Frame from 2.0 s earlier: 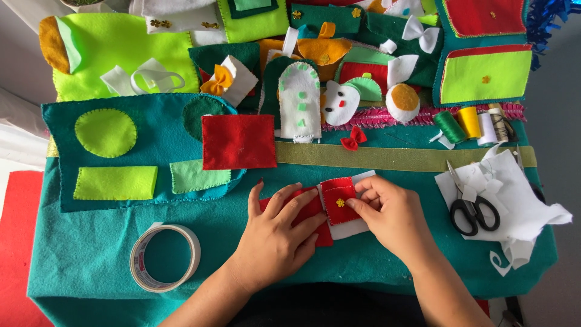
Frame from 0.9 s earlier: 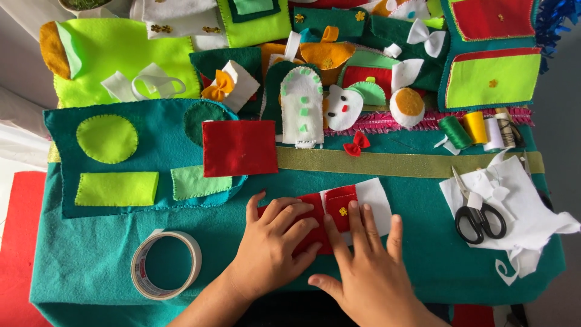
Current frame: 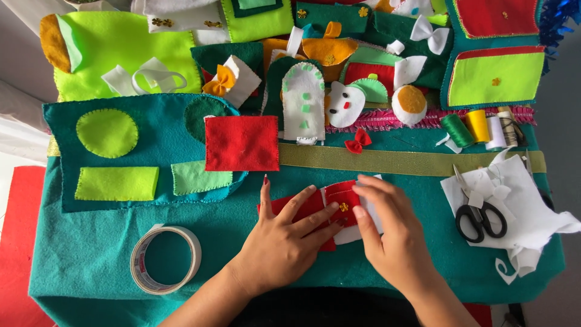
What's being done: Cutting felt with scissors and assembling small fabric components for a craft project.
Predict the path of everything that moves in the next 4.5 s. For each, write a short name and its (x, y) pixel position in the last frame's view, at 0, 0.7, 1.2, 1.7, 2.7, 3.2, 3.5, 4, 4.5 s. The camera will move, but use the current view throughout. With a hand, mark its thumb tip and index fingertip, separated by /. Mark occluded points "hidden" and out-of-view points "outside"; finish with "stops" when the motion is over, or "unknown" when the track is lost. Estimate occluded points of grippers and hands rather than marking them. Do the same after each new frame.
red and white felt piece with flower pocket: (327, 214) (327, 213) (329, 212) (332, 222) (334, 230) (327, 229) (326, 227) (316, 218) (318, 216)
small red felt bow: (358, 141) (358, 141) (358, 141) (358, 141) (358, 141) (359, 174) (354, 175) stops
left hand: (325, 245)/(343, 224) (322, 256)/(342, 226) (323, 254)/(334, 233) (296, 230)/(280, 199) (296, 263)/(309, 228) (284, 250)/(295, 228) (280, 247)/(289, 227) (252, 218)/(253, 199) (275, 232)/(265, 200)
right hand: (356, 212)/(356, 189) (345, 219)/(342, 172) (327, 234)/(342, 177) (437, 210)/(423, 201) (382, 151)/(387, 148) (368, 168)/(366, 168) (362, 169)/(365, 173) (385, 163)/(383, 174) (363, 172)/(368, 170)

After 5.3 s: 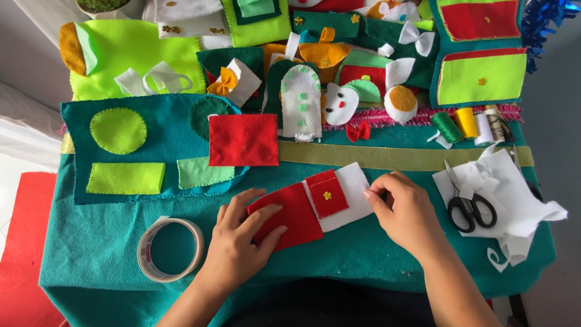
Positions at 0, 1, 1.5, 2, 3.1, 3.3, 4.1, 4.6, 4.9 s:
red and white felt piece with flower pocket: (311, 206) (342, 196) (335, 181) (338, 183) (341, 207) (336, 203) (345, 204) (342, 193) (349, 193)
left hand: (283, 233)/(278, 204) (332, 263)/(330, 202) (337, 254)/(341, 219) (347, 257)/(349, 241) (320, 202)/(332, 196) (320, 201)/(329, 196) (321, 213)/(320, 182) (309, 203)/(296, 168) (315, 205)/(331, 210)
right hand: (368, 195)/(374, 197) (366, 205)/(376, 190) (346, 233)/(350, 212) (352, 225)/(357, 199) (360, 210)/(379, 206) (362, 205)/(360, 208) (381, 200)/(386, 190) (363, 207)/(366, 204) (364, 200)/(367, 199)

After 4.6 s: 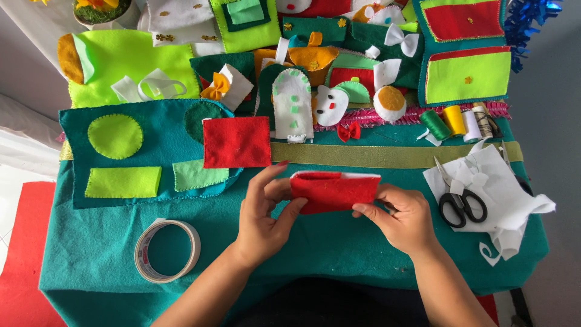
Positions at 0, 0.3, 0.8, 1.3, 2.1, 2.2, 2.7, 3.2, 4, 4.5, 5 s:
red and white felt piece with flower pocket: (334, 191) (341, 190) (339, 192) (335, 184) (326, 178) (325, 180) (319, 187) (329, 209) (318, 193) (336, 182) (328, 176)
left hand: (301, 201)/(287, 167) (307, 202)/(322, 206) (320, 210)/(327, 201) (321, 221)/(331, 199) (320, 228)/(330, 215) (316, 225)/(326, 214) (309, 219)/(312, 211) (304, 219)/(310, 207) (304, 206)/(287, 169) (324, 198)/(305, 166) (300, 188)/(300, 151)
right hand: (355, 204)/(358, 201) (356, 197)/(359, 195) (378, 190)/(398, 173) (365, 195)/(378, 195) (327, 240)/(320, 229) (327, 245)/(318, 233) (363, 220)/(370, 203) (368, 200)/(356, 186) (316, 232)/(322, 176) (350, 191)/(357, 163) (345, 194)/(350, 198)

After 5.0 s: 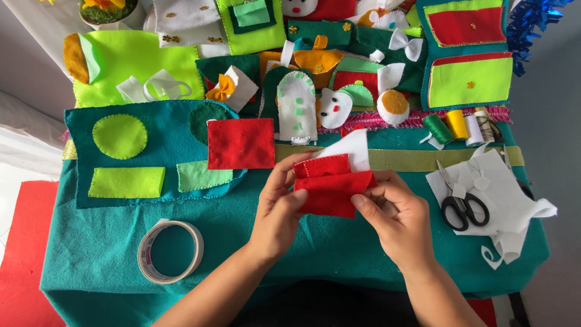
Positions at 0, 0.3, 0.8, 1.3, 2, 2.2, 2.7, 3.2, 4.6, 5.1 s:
red and white felt piece with flower pocket: (334, 178) (343, 178) (346, 178) (347, 180) (343, 171) (345, 172) (351, 196) (353, 231) (340, 197) (344, 154)
left hand: (306, 190)/(306, 153) (309, 192)/(311, 148) (323, 191)/(317, 178) (321, 193)/(329, 189) (320, 194)/(311, 182) (317, 197)/(297, 182) (321, 205)/(324, 183) (329, 251)/(324, 247) (326, 202)/(323, 189) (327, 168)/(326, 155)
right hand: (351, 196)/(356, 201) (371, 185)/(374, 189) (372, 183)/(381, 178) (369, 180)/(373, 179) (368, 195)/(375, 187) (376, 201)/(384, 191) (365, 211)/(378, 197) (389, 253)/(382, 230) (355, 232)/(357, 185) (359, 166)/(359, 156)

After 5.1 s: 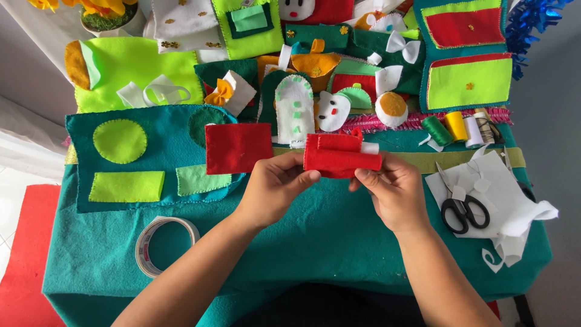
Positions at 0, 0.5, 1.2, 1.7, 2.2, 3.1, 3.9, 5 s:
red and white felt piece with flower pocket: (340, 157) (342, 160) (351, 181) (351, 182) (341, 173) (329, 178) (337, 175) (341, 163)
left hand: (324, 172)/(323, 158) (322, 179)/(317, 171) (319, 193)/(319, 191) (315, 187)/(316, 182) (313, 176)/(312, 175) (314, 173)/(312, 168) (313, 175)/(308, 142) (324, 181)/(314, 167)
right hand: (356, 169)/(356, 159) (356, 172)/(356, 161) (350, 181)/(353, 151) (364, 180)/(365, 165) (362, 183)/(367, 171) (382, 165)/(382, 165) (347, 180)/(350, 171) (376, 168)/(376, 159)

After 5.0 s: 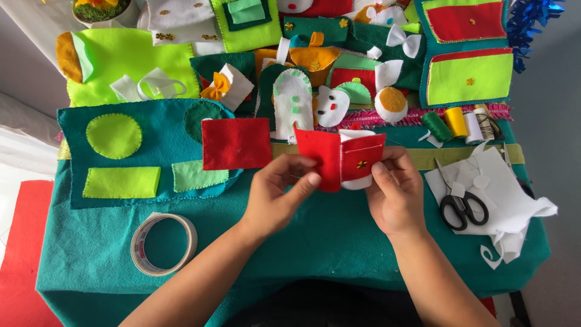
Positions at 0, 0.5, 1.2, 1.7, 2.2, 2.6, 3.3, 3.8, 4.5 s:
red and white felt piece with flower pocket: (340, 160) (322, 170) (338, 184) (343, 178) (333, 183) (327, 179) (326, 181) (331, 179) (353, 178)
left hand: (323, 178)/(313, 164) (326, 194)/(323, 162) (338, 208)/(345, 185) (325, 189)/(334, 175) (325, 191)/(322, 178) (318, 179)/(301, 161) (324, 176)/(319, 169) (323, 188)/(307, 149) (329, 198)/(335, 188)
right hand: (376, 165)/(376, 155) (360, 191)/(347, 183) (328, 194)/(332, 187) (363, 174)/(366, 175) (355, 179)/(362, 180) (351, 181)/(360, 183) (353, 172)/(358, 173) (361, 168)/(364, 169) (369, 164)/(370, 157)

